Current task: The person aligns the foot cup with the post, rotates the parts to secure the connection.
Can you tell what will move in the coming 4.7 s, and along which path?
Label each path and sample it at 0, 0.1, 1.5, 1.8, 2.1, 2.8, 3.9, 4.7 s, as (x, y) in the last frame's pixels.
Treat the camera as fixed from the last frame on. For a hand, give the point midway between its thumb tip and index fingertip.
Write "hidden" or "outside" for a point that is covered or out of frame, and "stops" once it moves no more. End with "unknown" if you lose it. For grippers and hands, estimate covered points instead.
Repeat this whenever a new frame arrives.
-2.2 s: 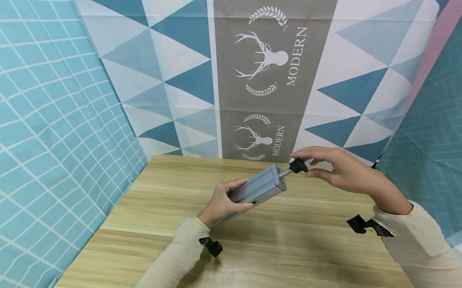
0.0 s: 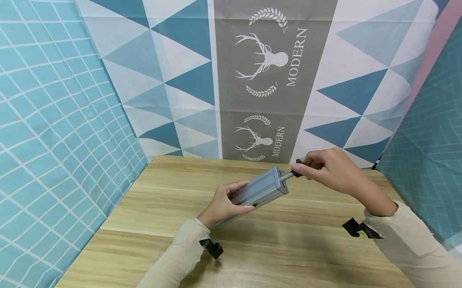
right hand: (295, 173) (296, 172) (293, 168) (293, 170) (292, 161) (292, 167) stops

